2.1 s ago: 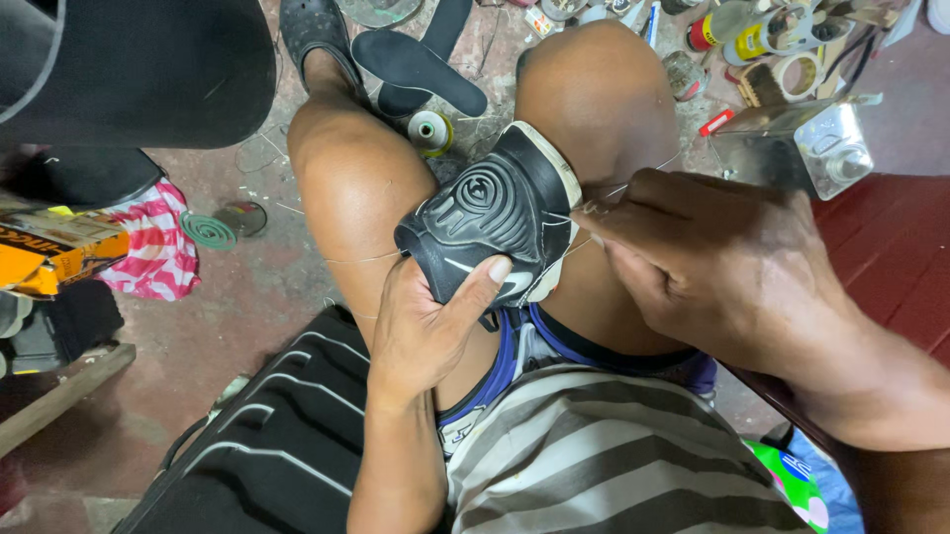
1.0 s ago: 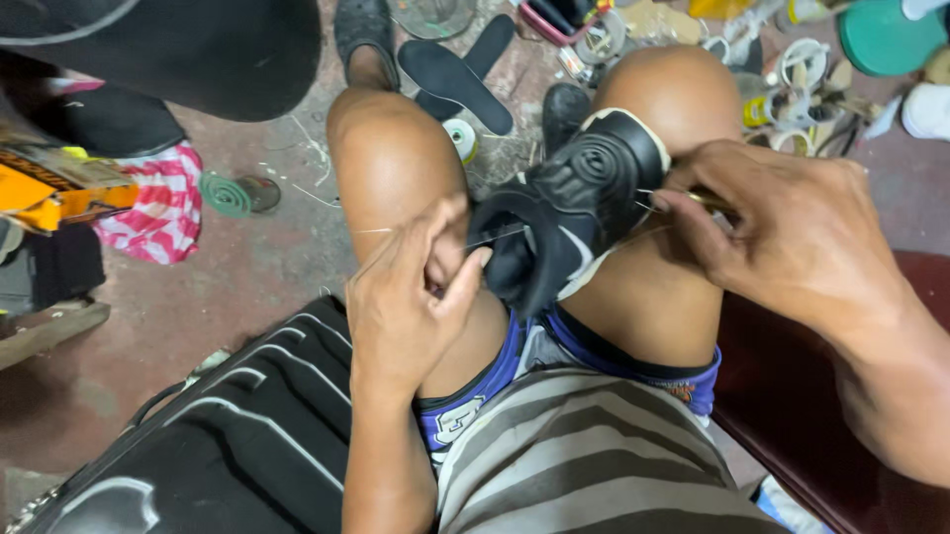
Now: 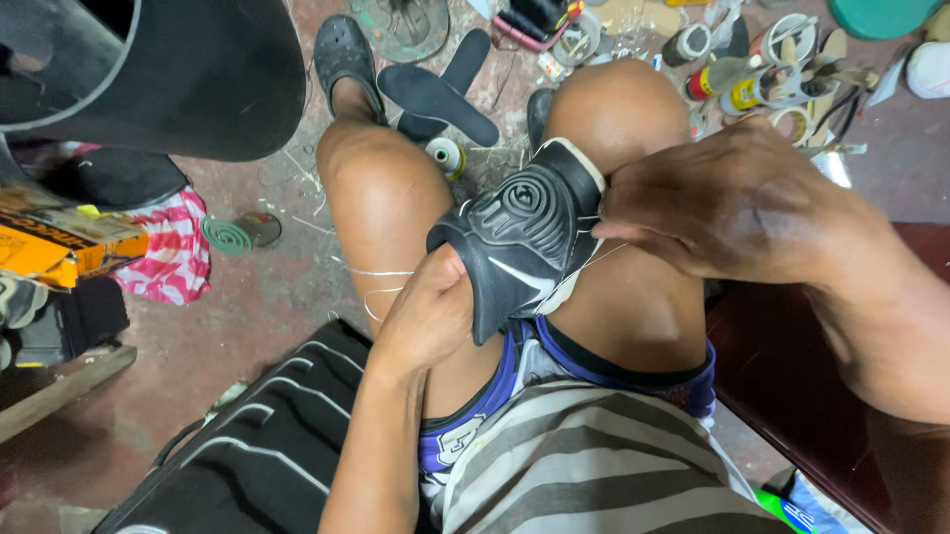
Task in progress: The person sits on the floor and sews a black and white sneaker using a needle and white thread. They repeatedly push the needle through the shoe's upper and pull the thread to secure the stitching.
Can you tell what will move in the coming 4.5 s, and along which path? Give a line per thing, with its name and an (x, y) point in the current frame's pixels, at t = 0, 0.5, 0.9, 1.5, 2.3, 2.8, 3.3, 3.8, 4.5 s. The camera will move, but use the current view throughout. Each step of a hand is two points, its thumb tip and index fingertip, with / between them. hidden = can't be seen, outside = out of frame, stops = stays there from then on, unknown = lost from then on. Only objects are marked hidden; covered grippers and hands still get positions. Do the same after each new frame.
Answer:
black and white sneaker: (520, 234) (523, 231) (518, 232) (516, 231) (502, 221) (502, 221) (502, 221) (502, 221) (505, 229)
sewing awl needle: (597, 221) (596, 219) (611, 215) (638, 208) (690, 233) (676, 259) (617, 242) (630, 236) (649, 228)
white thread: (378, 274) (377, 265) (385, 281) (382, 282) (396, 287) (392, 279) (398, 278) (390, 280) (596, 217)
left hand: (500, 261)/(533, 258) (504, 267)/(527, 270) (504, 269)/(531, 255) (498, 264)/(524, 244) (596, 258)/(604, 225) (547, 262)/(527, 171) (604, 287)/(561, 141) (595, 287)/(546, 143) (420, 280)/(432, 257)
right hand: (608, 244)/(623, 217) (623, 228)/(616, 220) (627, 258)/(624, 228) (593, 241)/(683, 204) (641, 246)/(702, 230) (634, 271)/(652, 252) (610, 232)/(614, 214) unknown

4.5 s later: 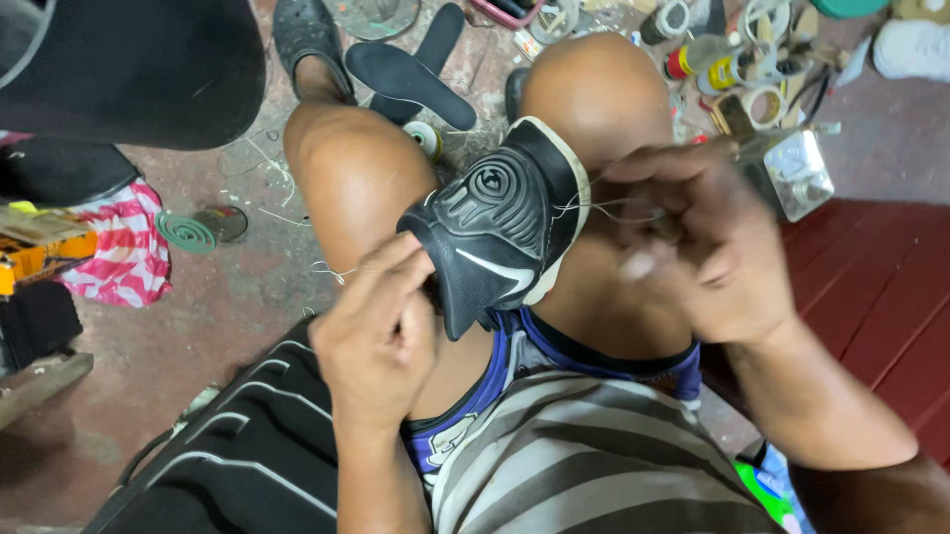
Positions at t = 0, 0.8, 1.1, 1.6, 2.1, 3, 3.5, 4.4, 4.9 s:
sewing awl needle: (653, 220) (595, 208) (601, 214) (635, 204) (708, 219) (513, 213) (776, 141) (627, 227) (614, 230)
white thread: (594, 208) (365, 248) (361, 250) (354, 253) (612, 216) (585, 126) (635, 161) (659, 187) (659, 187)
left hand: (408, 282)/(420, 257) (276, 273)/(274, 279) (443, 272)/(434, 247) (435, 266)/(420, 278) (340, 284)/(382, 278) (411, 269)/(384, 316) (309, 296)/(305, 278) (521, 251)/(508, 224) (517, 256)/(502, 226)
right hand: (610, 261)/(628, 172) (519, 236)/(550, 165) (535, 245)/(558, 164) (588, 269)/(618, 123) (664, 215)/(665, 226) (471, 190)/(499, 201) (777, 115)/(734, 129) (635, 248)/(623, 221) (633, 249)/(615, 224)

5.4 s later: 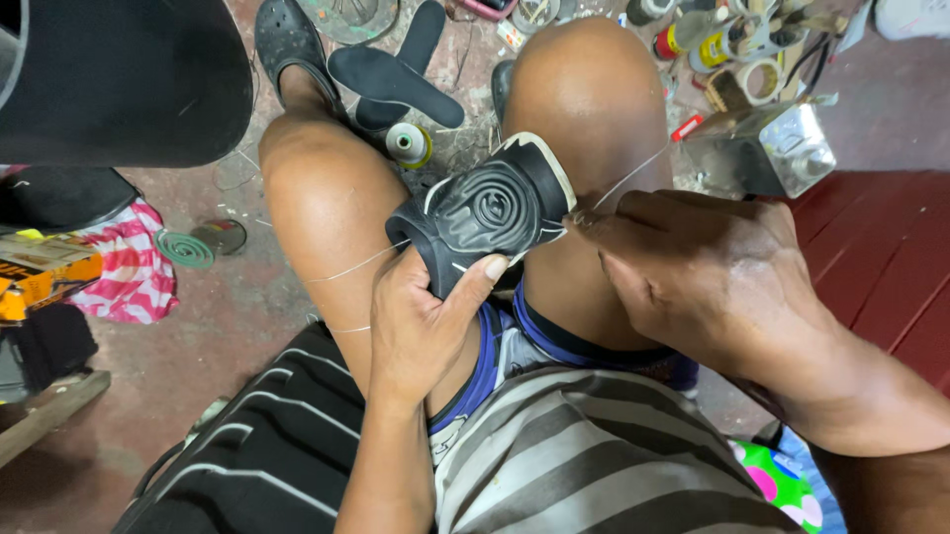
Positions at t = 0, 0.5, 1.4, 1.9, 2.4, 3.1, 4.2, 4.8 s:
black and white sneaker: (482, 215) (483, 207) (505, 225) (493, 225) (495, 227) (499, 227) (480, 220) (480, 220)
sewing awl needle: (579, 221) (600, 217) (636, 211) (569, 224) (566, 225) (595, 228) (686, 246) (645, 261)
white thread: (626, 178) (626, 178) (300, 315) (332, 300) (336, 291) (343, 300) (362, 303) (362, 304)
left hand: (497, 259)/(485, 232) (487, 248)/(481, 238) (396, 320)/(417, 319) (462, 263)/(494, 254) (473, 264)/(500, 243) (467, 276)/(494, 256) (577, 280)/(562, 248) (549, 289)/(554, 210)
right hand: (612, 241)/(592, 226) (566, 220)/(571, 215) (599, 224)/(619, 209) (591, 233)/(616, 225) (603, 225)/(605, 225) (574, 253)/(645, 232) (618, 250)/(683, 232) (607, 276)/(622, 248)

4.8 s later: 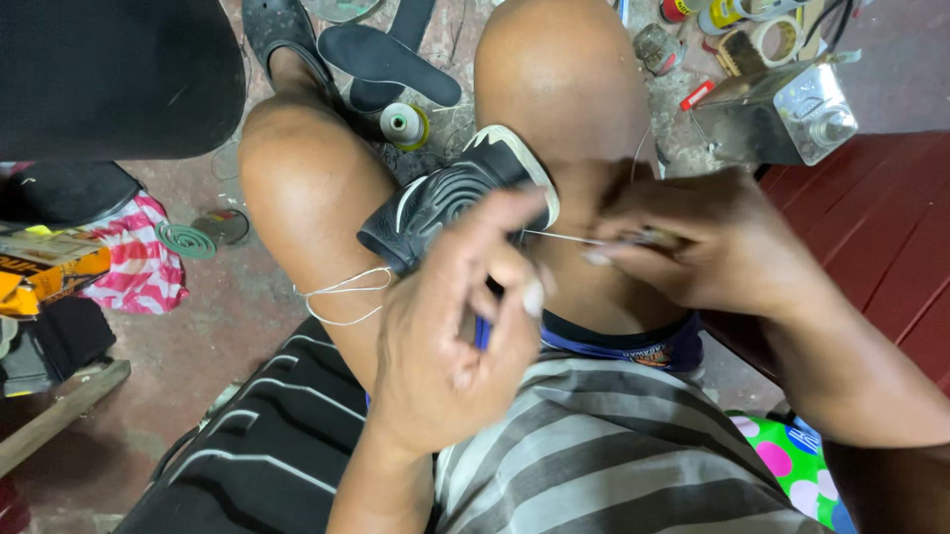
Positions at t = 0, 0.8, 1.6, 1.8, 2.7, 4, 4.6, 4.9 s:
sewing awl needle: (638, 240) hidden (652, 221) (611, 228) (582, 210) (654, 224) (568, 192) (562, 177)
white thread: (344, 294) (347, 288) (575, 221) (542, 213) (331, 259) (561, 224) (281, 284) (272, 285)
left hand: (528, 275)/(526, 192) (579, 283)/(512, 153) (358, 296)/(376, 269) (363, 295)/(378, 268) (201, 291)/(198, 308) (388, 265)/(385, 262) (417, 272)/(396, 288) (416, 265)/(369, 304)
right hand: (599, 258)/(615, 227) (784, 126)/(796, 109) (622, 253)/(616, 175) (557, 275)/(573, 176) (504, 238)/(536, 160) (598, 234)/(616, 219) (533, 217)/(564, 227) (530, 207)/(558, 213)

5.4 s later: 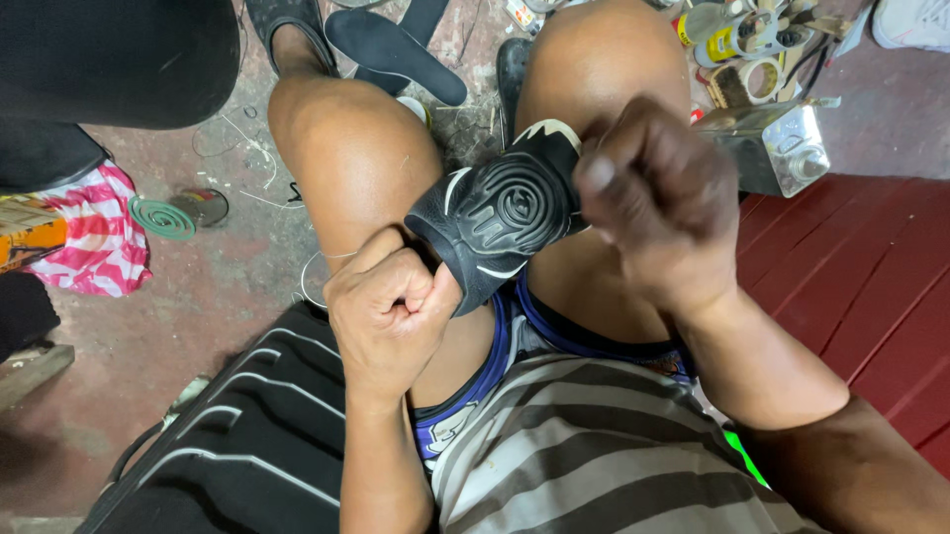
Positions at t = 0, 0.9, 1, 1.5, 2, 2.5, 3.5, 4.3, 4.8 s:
black and white sneaker: (497, 211) (501, 220) (501, 211) (497, 213) (502, 215) (502, 204) (557, 204) (526, 213) (525, 213)
sewing awl needle: hidden hidden hidden (622, 224) (622, 214) (658, 205) (723, 189) (621, 211) (615, 211)
white thread: (315, 270) (658, 165) (659, 154) (659, 154) (659, 154) (659, 154) (477, 304) (347, 309) (339, 306)
left hand: (452, 262)/(406, 301) (358, 283)/(353, 268) (464, 276)/(449, 257) (495, 261)/(466, 265) (502, 265)/(456, 271) (507, 258)/(455, 271) (408, 323)/(425, 318) (526, 244)/(543, 225) (527, 241)/(538, 230)
right hand: (584, 167)/(604, 197) (794, 138)/(733, 140) (707, 204)/(679, 184) (637, 244)/(624, 224) (649, 242)/(642, 222) (618, 216)/(637, 220) (677, 196)/(702, 187) (651, 223)/(653, 216) (639, 233)/(648, 210)

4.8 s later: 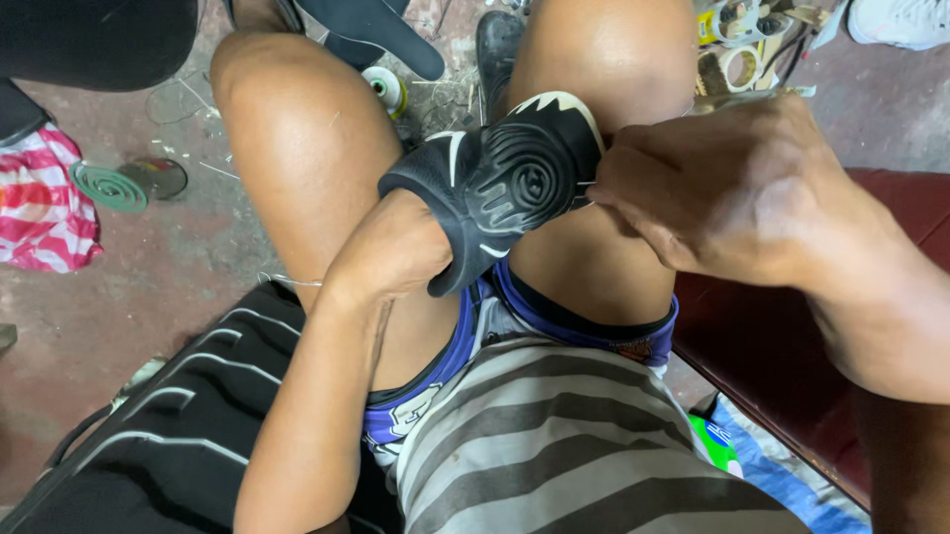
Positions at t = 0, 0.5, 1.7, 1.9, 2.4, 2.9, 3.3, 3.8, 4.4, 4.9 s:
black and white sneaker: (497, 187) (502, 190) (471, 171) (471, 171) (471, 171) (471, 171) (471, 171) (494, 185) (496, 174) (499, 179)
sewing awl needle: (589, 184) (607, 191) (627, 240) (665, 213) (663, 237) (637, 239) (620, 240) (622, 192) (633, 178) (628, 164)
white thread: (297, 282) (311, 294) (564, 201) (571, 210) (387, 301) (631, 149) (610, 161) (418, 273) (286, 259) (299, 235)
left hand: (499, 216)/(510, 205) (492, 233)/(501, 227) (582, 200)/(586, 182) (554, 232)/(545, 142) (603, 258)/(614, 115) (616, 274)/(593, 114) (612, 254)/(599, 114) (391, 302)/(393, 229) (148, 277)/(142, 314) (429, 237)/(413, 210)
right hand: (613, 208)/(624, 184) (600, 214)/(666, 194) (605, 288)/(634, 201) (608, 228)/(630, 199) (604, 254)/(619, 233) unknown

